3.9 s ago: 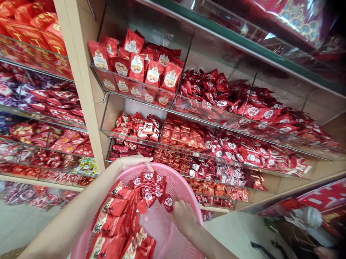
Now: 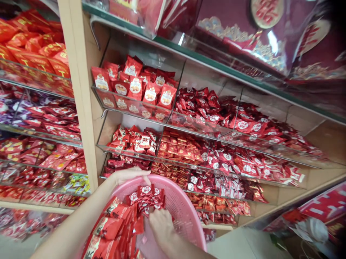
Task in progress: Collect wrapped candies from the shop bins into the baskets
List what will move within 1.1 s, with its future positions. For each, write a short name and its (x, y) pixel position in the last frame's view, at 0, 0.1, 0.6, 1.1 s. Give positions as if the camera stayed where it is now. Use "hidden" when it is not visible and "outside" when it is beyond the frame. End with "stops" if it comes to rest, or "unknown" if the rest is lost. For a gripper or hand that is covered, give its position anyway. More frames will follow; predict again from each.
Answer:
pink plastic basket of red candies: (145, 226) (148, 219) (154, 202) (154, 201)

